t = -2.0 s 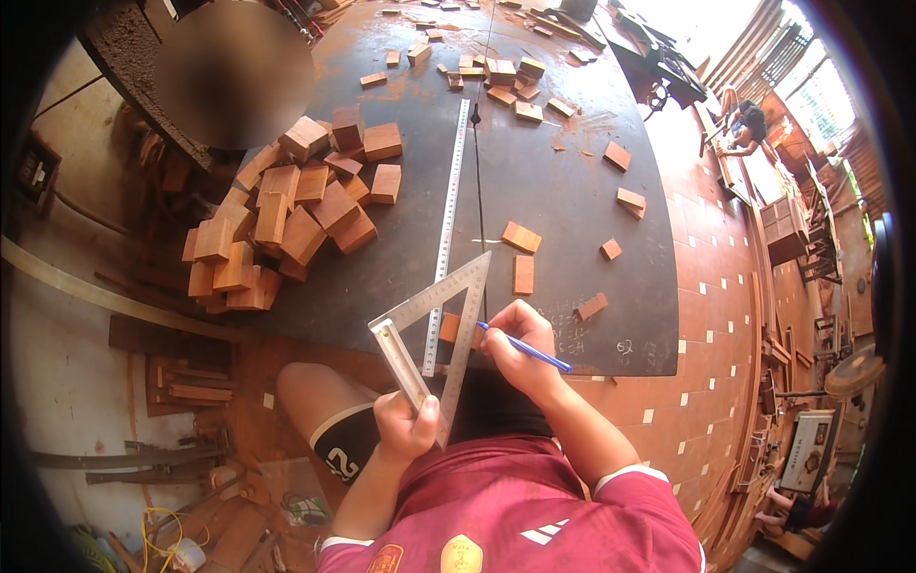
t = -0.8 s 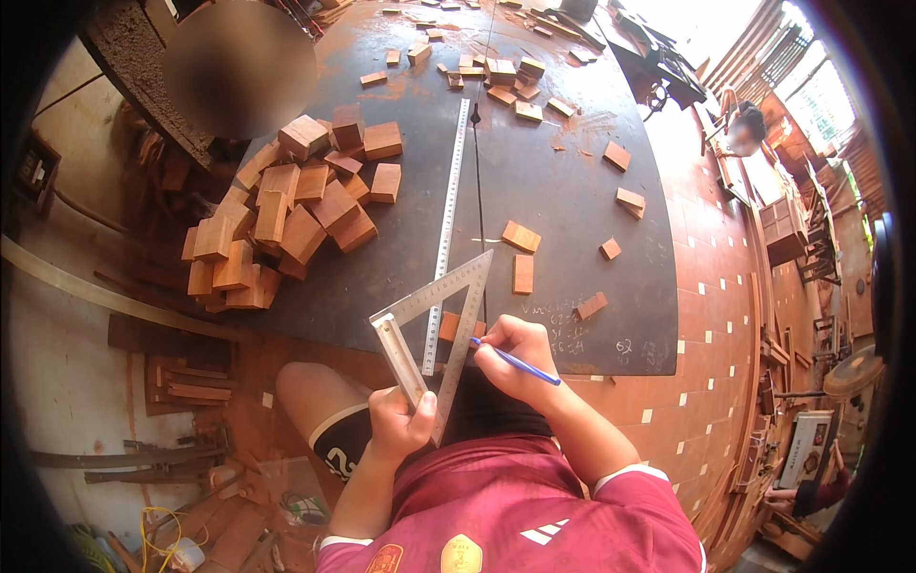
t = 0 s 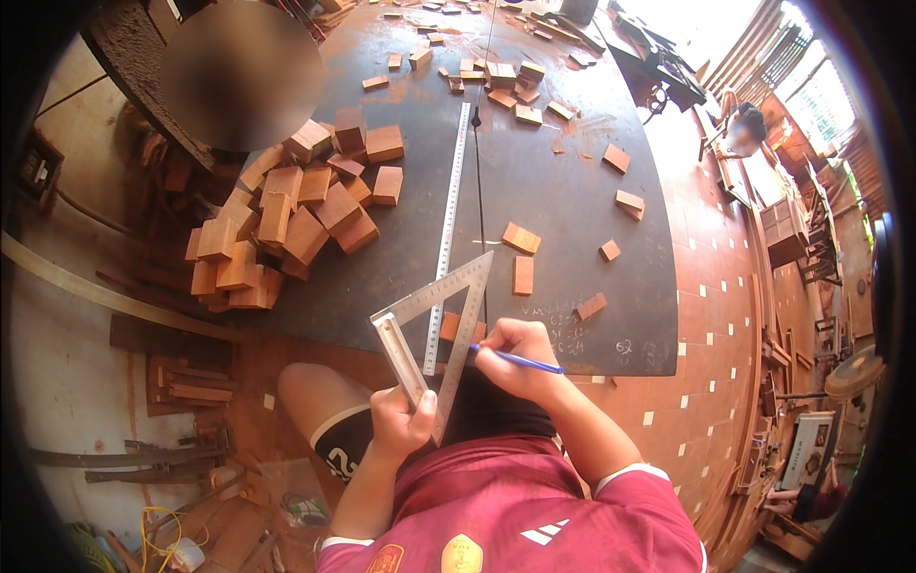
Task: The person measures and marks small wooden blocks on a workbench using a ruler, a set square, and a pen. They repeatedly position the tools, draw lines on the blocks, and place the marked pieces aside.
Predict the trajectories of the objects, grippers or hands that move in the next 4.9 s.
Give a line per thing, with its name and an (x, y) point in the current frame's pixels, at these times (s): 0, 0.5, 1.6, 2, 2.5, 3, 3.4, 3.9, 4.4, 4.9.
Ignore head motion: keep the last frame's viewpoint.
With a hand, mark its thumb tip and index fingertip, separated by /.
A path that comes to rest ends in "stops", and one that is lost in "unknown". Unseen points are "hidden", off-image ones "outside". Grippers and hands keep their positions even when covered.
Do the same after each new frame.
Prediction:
metal set square: (434, 325) (366, 314) (387, 295) stops
blue pen: (517, 360) (564, 376) (559, 391) (564, 393) (563, 391) stops
narrow wooden block: (462, 329) (462, 329) (459, 335) (376, 322) (417, 336) (481, 351) (467, 364) (450, 318) (362, 252) (358, 260)
left hand: (430, 391)/(425, 402) (343, 371)/(350, 388) (463, 359)/(439, 301) (323, 321)/(386, 295) (392, 357)/(415, 305) (486, 385)/(465, 312) (479, 400)/(459, 335) (458, 342)/(429, 289) (375, 254)/(357, 205) (289, 380)/(260, 361)
right hand: (481, 345)/(491, 350) (551, 346)/(558, 342) (551, 362)/(559, 361) (559, 363)/(564, 362) (557, 361)/(564, 361) (556, 359)/(563, 360) (555, 361)/(564, 361) (556, 360)/(563, 360) (549, 358)/(558, 359) (548, 362)/(557, 362)

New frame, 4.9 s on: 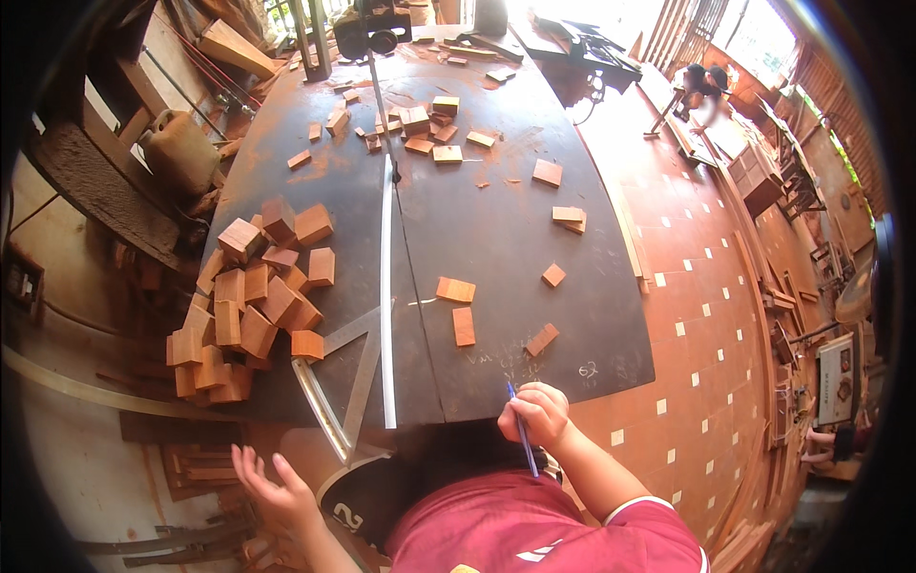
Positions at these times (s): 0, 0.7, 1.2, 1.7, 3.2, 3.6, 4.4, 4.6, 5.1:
blue pen: (522, 428) (521, 229) (437, 92) (421, 96) (462, 356) (506, 310) (468, 370) stops
narrow wooden block: (306, 345) (306, 345) (306, 345) (306, 345) (306, 345) (306, 345) (306, 345) (306, 345) (319, 311)
wide wooden block: (414, 119) (414, 119) (414, 119) (411, 123) (408, 372) (471, 314) (430, 369) stops
thick wooden block: (445, 107) (445, 107) hidden hidden (427, 351) (490, 296) (510, 288) stops
left hand: (278, 458)/(249, 445) (345, 498)/(322, 498) (317, 437)/(305, 441) (317, 423)/(311, 429) (359, 467)/(316, 470) (354, 472)/(313, 475) (344, 437)/(320, 434) (386, 437)/(359, 425) (322, 323)/(305, 305)
right hand: (509, 401)/(515, 401) (482, 217)/(499, 209) (420, 98)/(451, 88) (405, 116)/(421, 99) (436, 372)/(423, 318) (486, 318)/(485, 268) (454, 388)/(437, 341) (453, 387)/(437, 344) (453, 387)/(440, 348)

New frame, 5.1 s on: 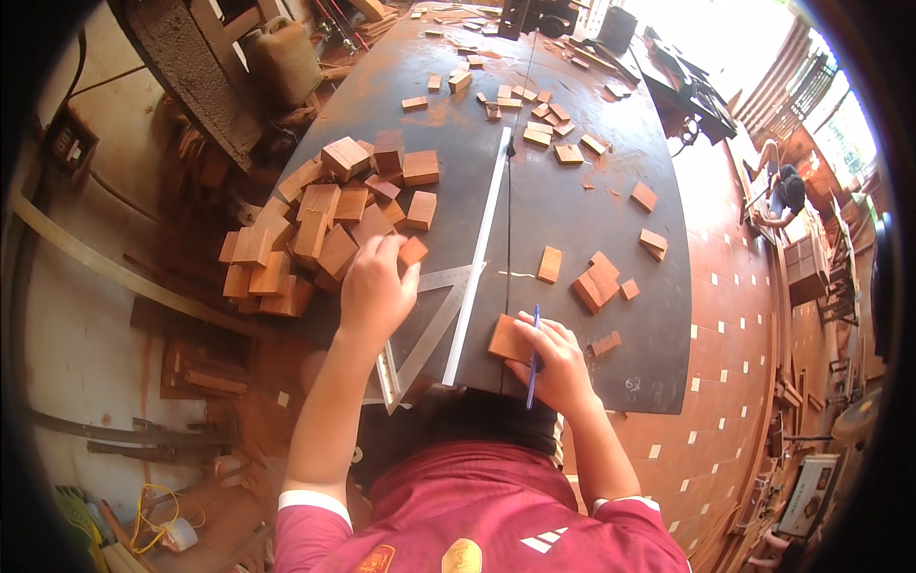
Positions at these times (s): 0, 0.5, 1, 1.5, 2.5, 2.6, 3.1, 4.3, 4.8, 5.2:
blue pen: (534, 357) (536, 358) (534, 361) (520, 381) (517, 380) (517, 377) (514, 376) (520, 386) stops
narrow wooden block: (412, 252) (438, 241) stops
wide wooden block: (512, 340) (512, 341) (505, 346) (487, 366) (486, 368) (487, 367) (486, 364) (480, 358) stops
left hand: (412, 264)/(401, 242) (465, 390)/(446, 376) (432, 383)/(429, 383) (450, 383)/(447, 385) (449, 383)/(446, 384) (447, 384)/(444, 384) (452, 380)/(448, 380) stops
right hand: (514, 365)/(519, 324) (512, 368)/(521, 325) (508, 373)/(516, 328) (496, 394)/(496, 352) (489, 394)/(496, 343) (488, 393)/(498, 340) (484, 392)/(496, 340) (482, 380)/(497, 375) (476, 376)/(496, 373) (475, 375)/(497, 372)

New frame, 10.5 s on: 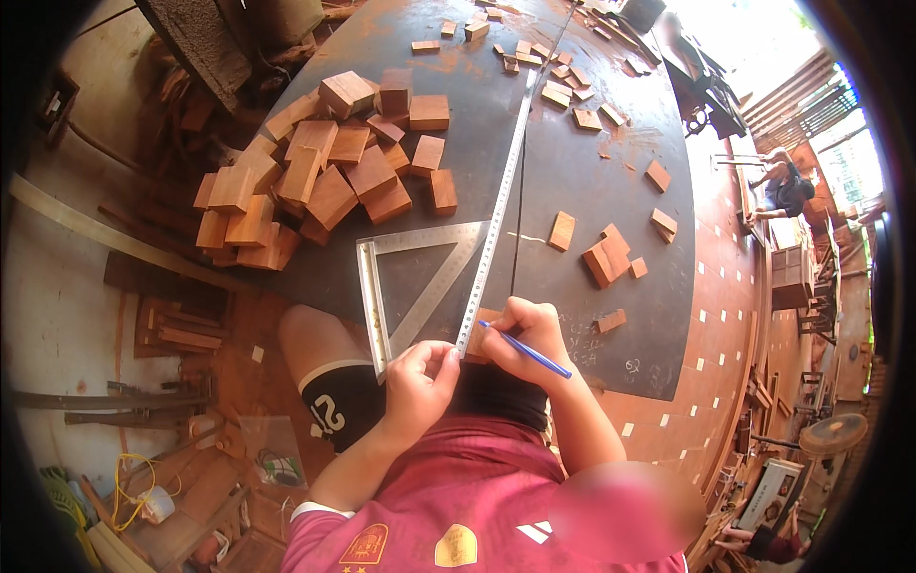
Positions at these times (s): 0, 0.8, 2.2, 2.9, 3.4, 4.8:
metal set square: (408, 278) (408, 278) (391, 301) (425, 308) stops
left hand: (452, 350)/(450, 349) (452, 350)/(449, 349) (350, 340)/(351, 360) (405, 369)/(413, 390) (413, 365)/(415, 385) (424, 371)/(424, 384)
right hand: (485, 330)/(505, 332) (480, 330)/(502, 333) (486, 360)/(514, 316) (479, 352)/(509, 307) (481, 348)/(507, 308) (480, 344)/(506, 310)

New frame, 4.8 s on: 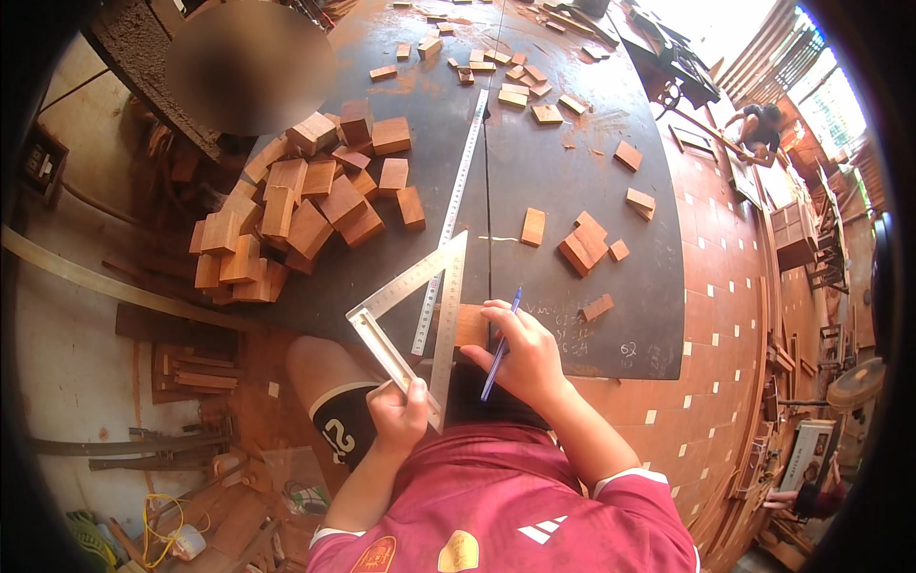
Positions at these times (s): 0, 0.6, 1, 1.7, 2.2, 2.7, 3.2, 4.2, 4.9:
blue pen: (501, 345) (523, 322) (508, 322) (505, 320) (520, 375) (539, 346) (525, 329) stops
left hand: (417, 381)/(420, 394) (419, 379)/(419, 397) (423, 378)/(421, 397) (423, 379)/(423, 397) (415, 382)/(417, 400) (417, 387)/(419, 406) (430, 383)/(429, 403) (435, 387)/(434, 401) (434, 390)/(434, 404)
right hand: (468, 349)/(487, 312) (485, 307)/(480, 303) (476, 311)/(486, 313) (473, 312)/(486, 317) (481, 368)/(496, 369) (505, 331)/(510, 331) (495, 316)/(501, 318) (491, 314)/(498, 316) (488, 317)/(499, 320)

